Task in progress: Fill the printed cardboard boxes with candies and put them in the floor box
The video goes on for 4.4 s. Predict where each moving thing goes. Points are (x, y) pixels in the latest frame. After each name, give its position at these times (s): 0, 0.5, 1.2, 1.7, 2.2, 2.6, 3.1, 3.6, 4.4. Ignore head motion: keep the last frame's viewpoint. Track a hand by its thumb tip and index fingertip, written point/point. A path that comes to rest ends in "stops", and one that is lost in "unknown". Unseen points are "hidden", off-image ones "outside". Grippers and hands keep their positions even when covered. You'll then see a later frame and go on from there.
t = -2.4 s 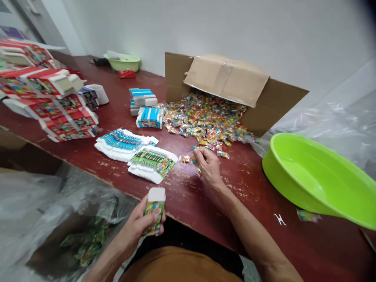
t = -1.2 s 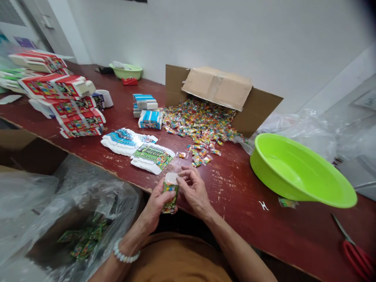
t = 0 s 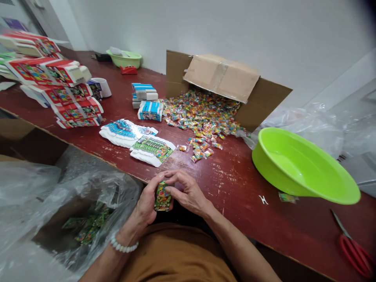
green printed candy box: (163, 196) (80, 213) (81, 213) hidden hidden hidden hidden hidden hidden
green printed candy box: (163, 154) (162, 155) (162, 160) (151, 198) (158, 193) (161, 199) (161, 210) (163, 216) (165, 189)
left hand: (166, 174)/(171, 173) (87, 198)/(93, 191) (80, 190)/(78, 189) (148, 203)/(167, 200) (155, 194)/(173, 205) (163, 198)/(174, 204) (164, 193)/(177, 218) (173, 207)/(177, 214) (171, 186)/(159, 172)
right hand: (164, 190)/(164, 189) (162, 153)/(170, 146) (171, 145)/(174, 147) (153, 171)/(154, 172) (159, 186)/(161, 176) (166, 187)/(168, 187) (172, 190)/(173, 194) (171, 200)/(171, 186) (171, 179)/(172, 169)

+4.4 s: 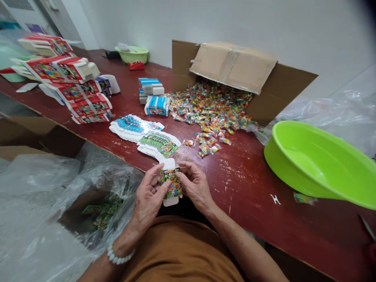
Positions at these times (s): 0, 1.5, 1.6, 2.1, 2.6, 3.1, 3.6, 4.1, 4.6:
green printed candy box: (170, 183) (169, 191) (170, 192) (173, 197) (173, 198) (148, 223) (167, 189) (174, 189) (170, 196)
left hand: (175, 181)/(164, 166) (170, 171)/(181, 172) (170, 172)/(180, 171) (174, 173)/(184, 190) (178, 178)/(181, 175) (151, 227)/(152, 221) (177, 188)/(173, 178) (178, 171)/(184, 173) (171, 167)/(182, 170)
right hand: (175, 174)/(177, 164) (171, 175)/(173, 177) (173, 177)/(175, 180) (178, 179)/(175, 180) (180, 178)/(174, 176) (212, 144)/(208, 143) (216, 143)/(213, 142) (184, 169)/(181, 170) (178, 181)/(178, 184)

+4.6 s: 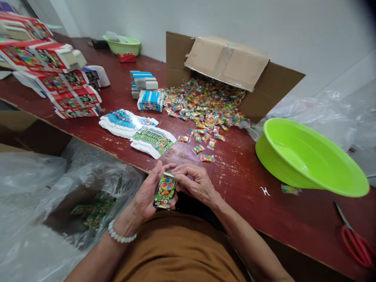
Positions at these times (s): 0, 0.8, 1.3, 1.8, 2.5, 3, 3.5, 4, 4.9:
green printed candy box: (166, 191) (160, 185) (144, 187) hidden hidden hidden hidden hidden hidden
green printed candy box: hidden hidden hidden hidden (162, 147) (157, 159) (164, 183) (167, 175) (167, 185)
green printed candy box: (164, 146) (164, 146) (164, 146) (163, 144) (171, 159) (182, 165) stops
left hand: (166, 161)/(177, 165) (165, 165)/(169, 160) (144, 167)/(147, 165) (120, 178)/(109, 169) (163, 151)/(163, 148) (159, 156)/(152, 160) (171, 191)/(181, 188) (182, 176)/(179, 174) (171, 169)/(168, 166)
right hand: (173, 176)/(174, 179) (155, 200)/(158, 171) (143, 202)/(141, 165) (161, 145)/(173, 138) (181, 147)/(181, 146) (178, 151)/(177, 144) (167, 169)/(162, 153) (173, 164)/(172, 168) (176, 170)/(176, 172)

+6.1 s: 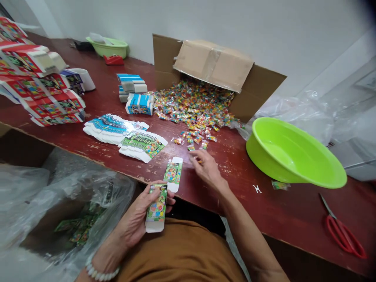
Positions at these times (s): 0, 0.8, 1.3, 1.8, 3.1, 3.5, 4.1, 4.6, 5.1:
green printed candy box: (156, 208) (143, 207) (147, 201) (146, 205) hidden hidden hidden hidden hidden
green printed candy box: (173, 173) (173, 173) (173, 173) (173, 173) (173, 175) (151, 196) (158, 199) (158, 196) (160, 185)
small wrapped candy: (197, 158) (152, 193) (147, 194) hidden hidden hidden hidden hidden hidden
left hand: (165, 191)/(165, 185) (152, 207)/(154, 195) (156, 197)/(156, 183) (150, 180)/(155, 179) (102, 198)/(103, 199) (162, 196)/(167, 194) (173, 212)/(170, 209) (178, 206)/(167, 205) (169, 189)/(158, 177)
right hand: (189, 160)/(185, 157) (158, 186)/(155, 177) (154, 179)/(154, 185) (149, 190)/(152, 189) (170, 195)/(166, 187) (158, 211)/(153, 204) (166, 193)/(163, 192) (165, 195)/(164, 183) (167, 178)/(169, 181)

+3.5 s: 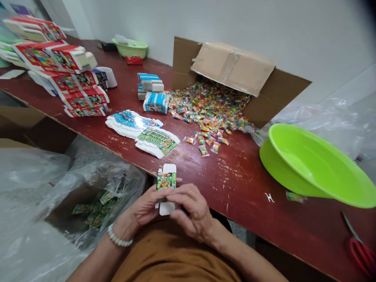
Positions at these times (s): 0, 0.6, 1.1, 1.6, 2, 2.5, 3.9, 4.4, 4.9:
green printed candy box: (166, 187) (172, 191) (173, 189) (174, 179) (175, 187) (177, 189) (174, 196) (170, 199) (169, 194)
small wrapped candy: (204, 151) (204, 151) (204, 151) (204, 151) (204, 151) (204, 151) (204, 151) (204, 148) (182, 169)
left hand: (176, 189)/(180, 188) (186, 205)/(182, 202) (191, 201)/(180, 199) (183, 183)/(172, 171) (182, 182)/(170, 171) (180, 178)/(169, 175) (173, 172)/(178, 167) (175, 190)/(172, 185) unknown
right hand: (172, 202)/(169, 195) (179, 187)/(176, 186) (178, 189)/(178, 177) (181, 173)/(183, 176) (181, 173)/(180, 172) (178, 173)/(182, 168) (179, 179)/(181, 183) (200, 150)/(201, 149) (185, 165)/(182, 165)

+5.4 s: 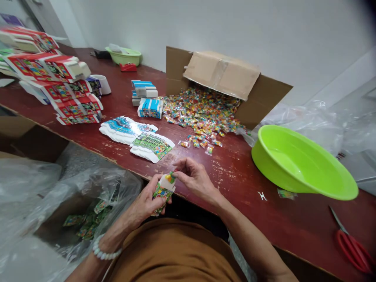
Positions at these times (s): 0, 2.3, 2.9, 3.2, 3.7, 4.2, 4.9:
green printed candy box: (163, 150) (162, 150) (157, 187) (162, 192) (166, 186) (168, 195) (171, 184)
left hand: (169, 198)/(170, 183) (118, 181)/(112, 172) (158, 182)/(171, 184) (164, 199)/(176, 196) (172, 194)/(179, 206) (181, 200)/(179, 204) (173, 181)/(165, 169)
right hand: (172, 176)/(172, 171) (161, 152)/(171, 145) (168, 164)/(170, 165) (168, 170)/(164, 165) (166, 187)/(169, 178) (169, 190)/(173, 180) (174, 174)/(176, 167)

